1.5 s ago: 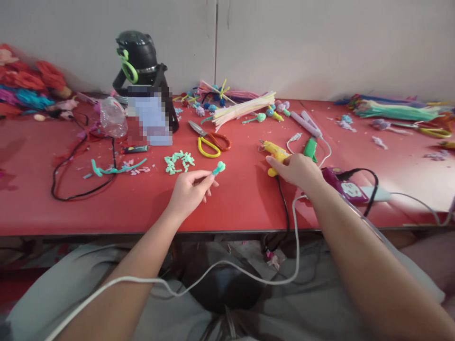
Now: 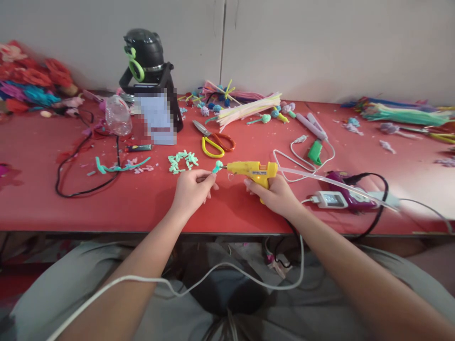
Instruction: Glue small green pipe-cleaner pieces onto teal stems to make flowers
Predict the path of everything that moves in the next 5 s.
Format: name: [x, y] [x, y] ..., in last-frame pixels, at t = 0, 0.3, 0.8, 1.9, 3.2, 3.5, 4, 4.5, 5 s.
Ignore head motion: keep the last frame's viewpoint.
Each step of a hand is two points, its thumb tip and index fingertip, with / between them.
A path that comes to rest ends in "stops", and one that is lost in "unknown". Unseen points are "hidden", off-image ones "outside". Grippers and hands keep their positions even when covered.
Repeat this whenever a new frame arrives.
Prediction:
teal stem with green flower head: [216, 168] [217, 168] [217, 168] [217, 167] [230, 177] [226, 171] [189, 156] [202, 164] [222, 168]
yellow hot glue gun: [255, 171] [254, 173] [254, 173] [254, 172] [277, 155] stops
left hand: [217, 175]/[218, 183] [217, 175]/[218, 182] [216, 175]/[218, 183] [216, 175]/[218, 183] [227, 184]/[227, 195] [222, 179]/[224, 188] [191, 168]/[197, 174] [202, 174]/[205, 183] [220, 175]/[218, 186]
right hand: [246, 180]/[249, 190] [245, 181]/[248, 190] [246, 181]/[247, 189] [246, 182]/[252, 190] [267, 166]/[286, 174] [253, 191]/[263, 199] [198, 166]/[199, 168] [221, 179]/[224, 181] [222, 184]/[238, 182]

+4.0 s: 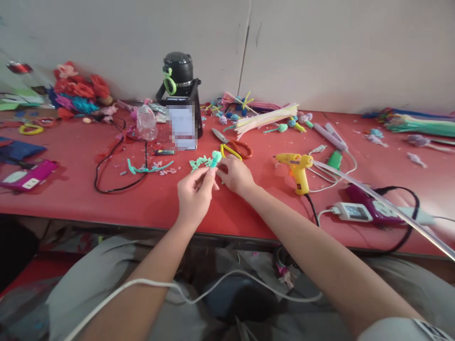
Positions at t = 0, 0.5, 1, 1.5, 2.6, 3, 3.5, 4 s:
teal stem with green flower head: [215, 160] [225, 168] [243, 172] [243, 173] [247, 178] [247, 179] [247, 181] [251, 182]
small green pipe-cleaner piece: hidden [238, 184] [241, 188] [242, 186] [254, 181] [253, 180] hidden hidden
left hand: [217, 170]/[220, 176] [226, 177]/[227, 186] [242, 179]/[239, 190] [242, 179]/[238, 189] [246, 185]/[244, 191] [246, 186]/[244, 191] stops
right hand: [218, 170]/[218, 171] [241, 183]/[244, 185] [244, 187]/[258, 187] [243, 186]/[244, 189] [256, 179]/[256, 184] [257, 179]/[257, 183] [256, 179]/[257, 183] [258, 180]/[255, 176]

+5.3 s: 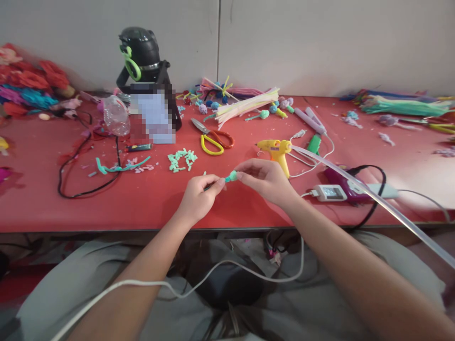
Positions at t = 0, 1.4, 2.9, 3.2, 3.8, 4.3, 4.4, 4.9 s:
teal stem with green flower head: [230, 177] [230, 177] [215, 168] stops
yellow hot glue gun: [277, 150] [277, 150] [276, 151] [275, 149] [249, 174] stops
left hand: [226, 180]/[225, 191] [226, 179]/[224, 191] [213, 174]/[213, 182] stops
right hand: [236, 175]/[235, 174] [241, 177]/[236, 173] [270, 166]/[290, 167] [265, 158]/[277, 164] [239, 182]/[244, 189] [238, 182]/[238, 187] [238, 182]/[236, 186] [237, 182]/[234, 184]

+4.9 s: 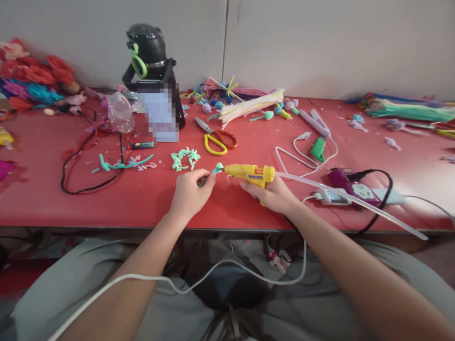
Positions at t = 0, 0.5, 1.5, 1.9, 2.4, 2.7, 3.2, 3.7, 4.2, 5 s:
teal stem with green flower head: [217, 169] [217, 169] [217, 167] [215, 167] [190, 160] [192, 159] [215, 167] [227, 168] [231, 168] [225, 174]
yellow hot glue gun: [252, 174] [253, 175] [256, 171] [274, 156] stops
small green pipe-cleaner piece: [207, 173] [207, 173] [207, 173] [207, 173] [207, 173] [207, 173] [218, 181] [224, 182] [225, 183] [229, 178]
left hand: [215, 175]/[214, 183] [214, 175]/[214, 183] [214, 174]/[212, 184] [211, 172]/[209, 183] [187, 166]/[185, 176] [189, 164]/[190, 173] [210, 171]/[208, 184] [221, 176]/[218, 184] [225, 175]/[220, 188] [221, 179]/[220, 188]
right hand: [241, 182]/[237, 184] [241, 183]/[233, 175] [245, 178]/[239, 173] [261, 163]/[263, 163] [269, 189]/[293, 200] [215, 176]/[213, 174] [221, 180]/[225, 186] [226, 181]/[230, 188] [227, 182]/[228, 187] [233, 176]/[234, 181]

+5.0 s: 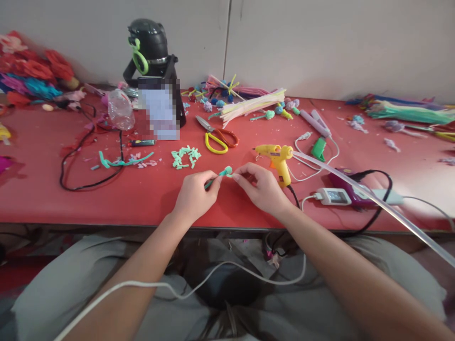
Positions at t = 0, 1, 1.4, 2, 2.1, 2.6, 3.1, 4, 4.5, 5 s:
teal stem with green flower head: [225, 172] [228, 175] [229, 177] [230, 179] [230, 179] [230, 180] [229, 181] [226, 172] [221, 170] [221, 169]
yellow hot glue gun: [277, 156] [277, 156] [277, 156] [277, 156] [277, 156] [277, 156] [277, 156] [277, 155] [263, 169] [260, 174]
left hand: [222, 178]/[220, 186] [221, 180]/[222, 186] [223, 181]/[223, 189] [224, 179]/[223, 188] [224, 179]/[223, 188] [224, 180]/[224, 187] [224, 180]/[224, 187] [222, 175]/[221, 178] [220, 173]/[218, 176] [219, 173]/[218, 175]
right hand: [234, 175]/[235, 179] [235, 175]/[238, 180] [235, 178]/[234, 177] [235, 179]/[235, 181] [235, 178]/[235, 182] [233, 180]/[235, 183] [231, 179]/[235, 184] [269, 169]/[281, 168] [251, 177]/[253, 182] [248, 182]/[252, 189]

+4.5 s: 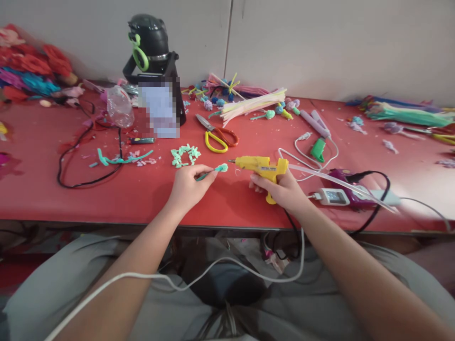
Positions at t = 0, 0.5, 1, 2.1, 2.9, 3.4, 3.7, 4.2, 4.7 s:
teal stem with green flower head: [220, 169] [221, 167] [221, 167] [221, 168] [220, 167] [223, 171] [223, 171] [195, 149] [188, 150]
yellow hot glue gun: [263, 169] [260, 173] [258, 173] [258, 173] [258, 173] [278, 154] stops
left hand: [219, 172]/[218, 175] [219, 172]/[218, 174] [219, 171]/[218, 174] [217, 171]/[218, 174] [216, 169]/[216, 175] [218, 172]/[219, 178] [218, 173]/[219, 179] [194, 154]/[195, 160] [187, 155]/[187, 160]
right hand: [251, 176]/[253, 181] [248, 181]/[251, 188] [247, 180]/[245, 184] [246, 181]/[242, 180] [247, 181]/[243, 178] [263, 163]/[269, 166] [270, 173]/[295, 182] [213, 164]/[212, 166] [199, 154]/[201, 157]

